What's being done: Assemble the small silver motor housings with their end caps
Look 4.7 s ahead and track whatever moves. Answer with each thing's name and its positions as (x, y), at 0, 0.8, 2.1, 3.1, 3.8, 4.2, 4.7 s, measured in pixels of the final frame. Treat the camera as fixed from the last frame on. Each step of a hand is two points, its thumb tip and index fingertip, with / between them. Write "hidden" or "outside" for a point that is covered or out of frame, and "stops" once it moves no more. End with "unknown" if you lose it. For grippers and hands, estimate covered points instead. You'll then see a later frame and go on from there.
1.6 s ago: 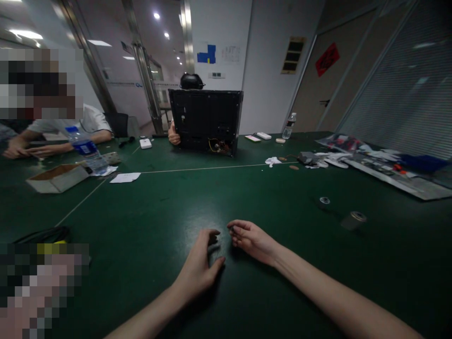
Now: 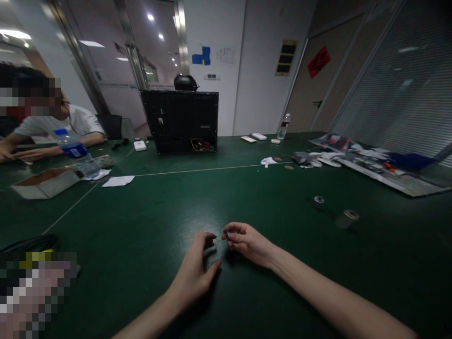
small silver motor housing: (318, 202) (318, 202) hidden (214, 260) (218, 255) stops
left hand: (218, 262)/(219, 240) (217, 266)/(219, 243) (216, 268)/(218, 245) (204, 244)/(211, 237) (220, 271)/(217, 236) (216, 268)/(222, 239) (213, 264)/(217, 239)
right hand: (227, 238)/(224, 234) (354, 213)/(353, 211) unknown

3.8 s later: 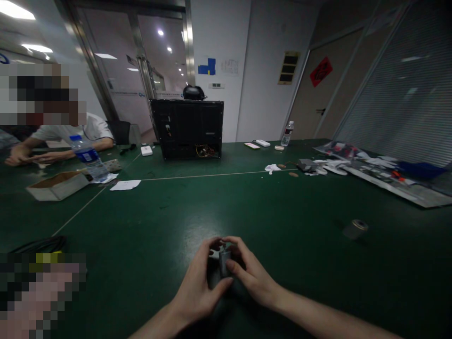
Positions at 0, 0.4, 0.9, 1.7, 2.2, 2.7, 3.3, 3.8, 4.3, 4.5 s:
small silver motor housing: (225, 262) (225, 262) (223, 261) (225, 266) (227, 269) (225, 272) (228, 272) (230, 274) stops
left hand: (226, 279)/(223, 242) (222, 275)/(229, 246) (219, 271)/(223, 245) (221, 277)/(225, 253) (219, 280)/(227, 253) (223, 282)/(226, 255) (223, 282)/(227, 255) (221, 286)/(231, 258) (228, 286)/(227, 254) (226, 290)/(229, 255)
right hand: (227, 262)/(221, 243) (227, 261)/(223, 244) (228, 264)/(219, 250) (222, 272)/(221, 263) (224, 279)/(222, 262) (229, 275)/(222, 268) (230, 279)/(220, 265) (225, 285)/(221, 269) (232, 270)/(225, 270) (231, 272)/(227, 272)

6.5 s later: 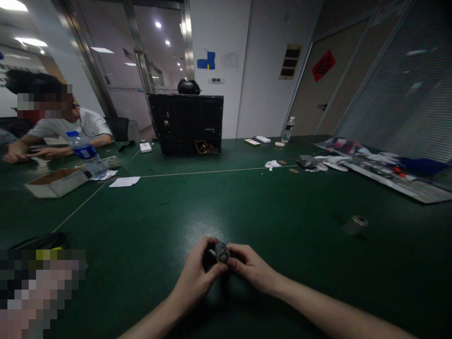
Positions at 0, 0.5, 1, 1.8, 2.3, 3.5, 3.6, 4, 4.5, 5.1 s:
small silver motor housing: (222, 252) (225, 262) (226, 261) (225, 265) (229, 269) (230, 267) (231, 267) (230, 270) stops
left hand: (223, 264)/(221, 248) (220, 274)/(223, 249) (220, 277)/(229, 250) (221, 276)/(228, 249) (228, 281)/(229, 250) (224, 279)/(231, 250) (224, 280)/(232, 250) (221, 284)/(234, 255) (231, 286)/(229, 251) (225, 287)/(230, 254)
right hand: (227, 263)/(218, 264) (235, 248)/(220, 253) (227, 267)/(224, 257) (229, 265)/(222, 259) (229, 268)/(223, 264) (229, 273)/(218, 260) (228, 275)/(220, 261) (224, 283)/(218, 261) (234, 270)/(223, 271) (231, 274)/(218, 264)

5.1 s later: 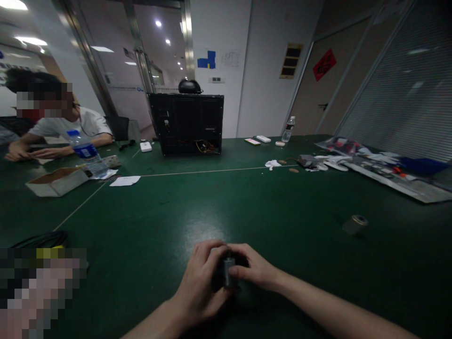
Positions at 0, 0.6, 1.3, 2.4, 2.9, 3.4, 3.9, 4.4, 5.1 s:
small silver motor housing: (230, 272) (231, 274) (231, 275) (231, 277) (230, 276) (226, 250) (223, 251) (221, 252) (222, 257)
left hand: (225, 285)/(230, 253) (223, 287)/(232, 253) (231, 290)/(233, 252) (232, 295)/(232, 254) (231, 295)/(233, 253) (228, 286)/(221, 238) (217, 261)/(219, 241) (221, 257)/(222, 249) (218, 249)/(224, 249)
right hand: (231, 273)/(218, 262) (230, 273)/(218, 265) (231, 270)/(219, 266) (231, 274)/(220, 270) (230, 275)/(221, 269) (224, 258)/(224, 245) (225, 261)/(219, 244) (228, 260)/(220, 242) (230, 268)/(219, 241)

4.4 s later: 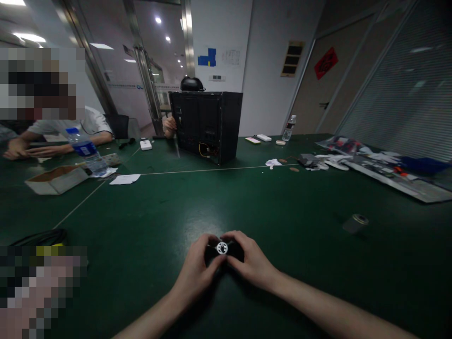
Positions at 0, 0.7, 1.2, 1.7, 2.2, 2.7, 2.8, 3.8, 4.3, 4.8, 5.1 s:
small silver motor housing: (222, 250) (222, 255) (223, 251) (233, 250) (237, 245) (223, 248) (222, 247) (328, 206) (344, 214) (362, 222) (360, 220)
large silver motor housing: (355, 223) (355, 223) (355, 223) (355, 223) (355, 223) (355, 223) (355, 223) (355, 223) (379, 233) (407, 245) (406, 247)
left hand: (221, 256)/(222, 247) (218, 248)/(225, 248) (220, 250)/(224, 243) (220, 257)/(223, 249) (217, 248)/(218, 240) (219, 254)/(215, 235) (219, 254)/(215, 234) (221, 254)/(216, 236) stops
right hand: (228, 258)/(221, 241) (231, 266)/(220, 240) (236, 258)/(219, 241) (233, 251)/(227, 252) (232, 246)/(228, 246) (226, 254)/(217, 235) (223, 253)/(214, 237) (324, 199)/(328, 197) unknown

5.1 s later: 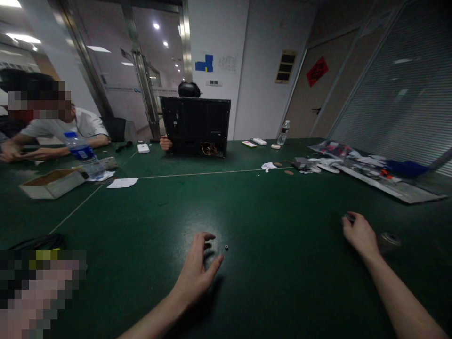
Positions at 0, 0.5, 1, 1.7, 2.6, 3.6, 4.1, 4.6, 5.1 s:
tiny metal bushing: (227, 248) (227, 248) (220, 247) (228, 246) (239, 229) hidden hidden hidden hidden
right hand: (343, 218)/(348, 213) (303, 210)/(312, 196) (222, 251)/(219, 252) (228, 242)/(226, 251) (238, 224)/(241, 224) (350, 212)/(348, 210) unknown

